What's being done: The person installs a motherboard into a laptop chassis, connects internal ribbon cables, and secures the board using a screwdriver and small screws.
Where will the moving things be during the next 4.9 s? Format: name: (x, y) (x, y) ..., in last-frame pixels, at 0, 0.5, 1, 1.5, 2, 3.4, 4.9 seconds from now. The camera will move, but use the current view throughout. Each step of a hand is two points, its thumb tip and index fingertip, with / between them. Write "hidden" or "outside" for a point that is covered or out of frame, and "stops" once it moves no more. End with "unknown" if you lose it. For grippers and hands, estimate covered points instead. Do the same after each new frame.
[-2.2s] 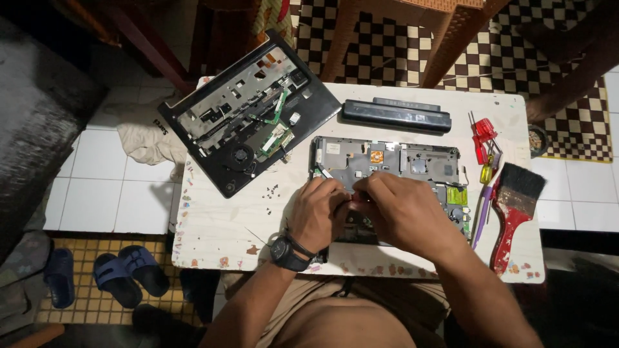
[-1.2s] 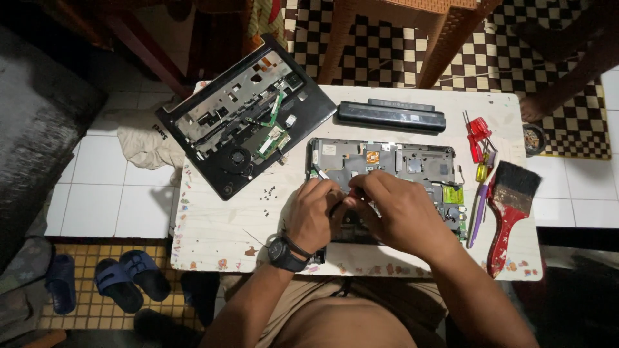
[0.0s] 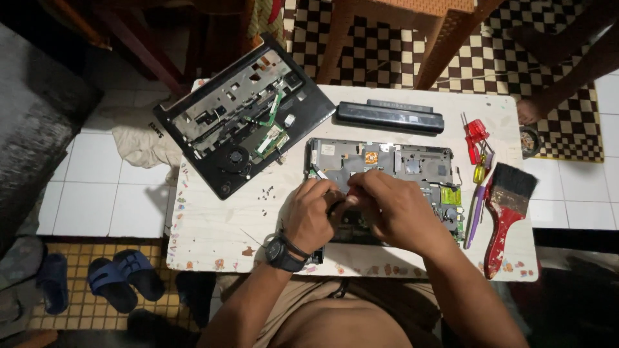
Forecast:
red-handled screwdriver with black collar: (351, 192) (353, 196) (425, 207) (408, 212) (401, 209) (282, 210) (379, 230)
left hand: (346, 202)/(340, 205) (345, 203)/(341, 200) (326, 191)/(323, 183) (328, 199)/(318, 184) (328, 202)/(317, 188) (238, 215)/(241, 206) (320, 209)/(331, 205)
right hand: (357, 196)/(350, 187) (361, 199)/(353, 189) (442, 212)/(440, 199) (429, 218)/(425, 205) (420, 218)/(419, 203) (296, 224)/(288, 206) (399, 248)/(402, 227)

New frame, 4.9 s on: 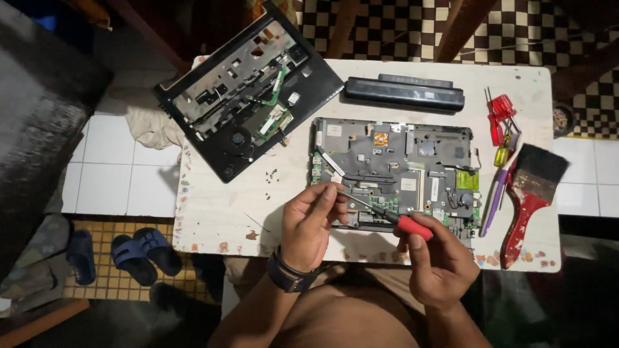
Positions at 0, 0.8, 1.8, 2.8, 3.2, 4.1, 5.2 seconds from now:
red-handled screwdriver with black collar: (392, 217) (391, 224) (376, 169) (340, 150) (338, 152) (333, 154) (330, 154)
left hand: (330, 194)/(342, 189) (335, 205)/(348, 204) (341, 187)/(356, 171) (330, 163)/(334, 165) (332, 164)/(333, 166) (335, 169)/(328, 170) (335, 170)/(336, 163)
right hand: (413, 237)/(417, 215) (415, 239)/(414, 220) (376, 168)/(386, 163) (330, 148)/(346, 146) (329, 155)/(346, 151) (340, 167)/(341, 157) (328, 173)/(337, 152)

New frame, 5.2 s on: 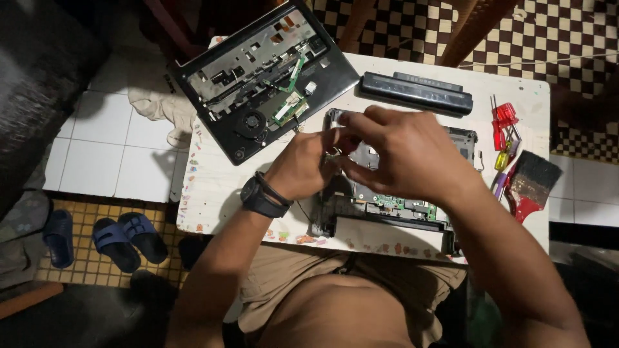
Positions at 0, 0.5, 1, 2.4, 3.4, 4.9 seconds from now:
red-handled screwdriver with black collar: (346, 144) (345, 144) (344, 147) hidden (476, 187) (424, 194)
left hand: (348, 162)/(349, 154) (348, 160)/(347, 154) (340, 164)/(338, 152) (341, 184)/(330, 164) (367, 186)/(365, 171) (329, 149)/(333, 131)
right hand: (343, 163)/(353, 143) (346, 154)/(350, 144) (348, 153)/(352, 151) (344, 150)/(352, 148) (499, 194)/(504, 184) (443, 208)/(444, 198)

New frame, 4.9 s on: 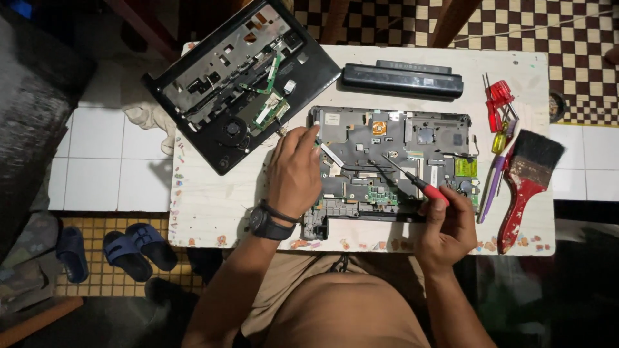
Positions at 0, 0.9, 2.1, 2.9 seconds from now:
red-handled screwdriver with black collar: (421, 185) (430, 185) (492, 177) (483, 177)
left hand: (315, 146)/(319, 126) (331, 144)/(331, 133) stops
right hand: (441, 200)/(442, 188) (447, 204)/(453, 192) (487, 192)/(505, 189) (496, 180)/(506, 189)

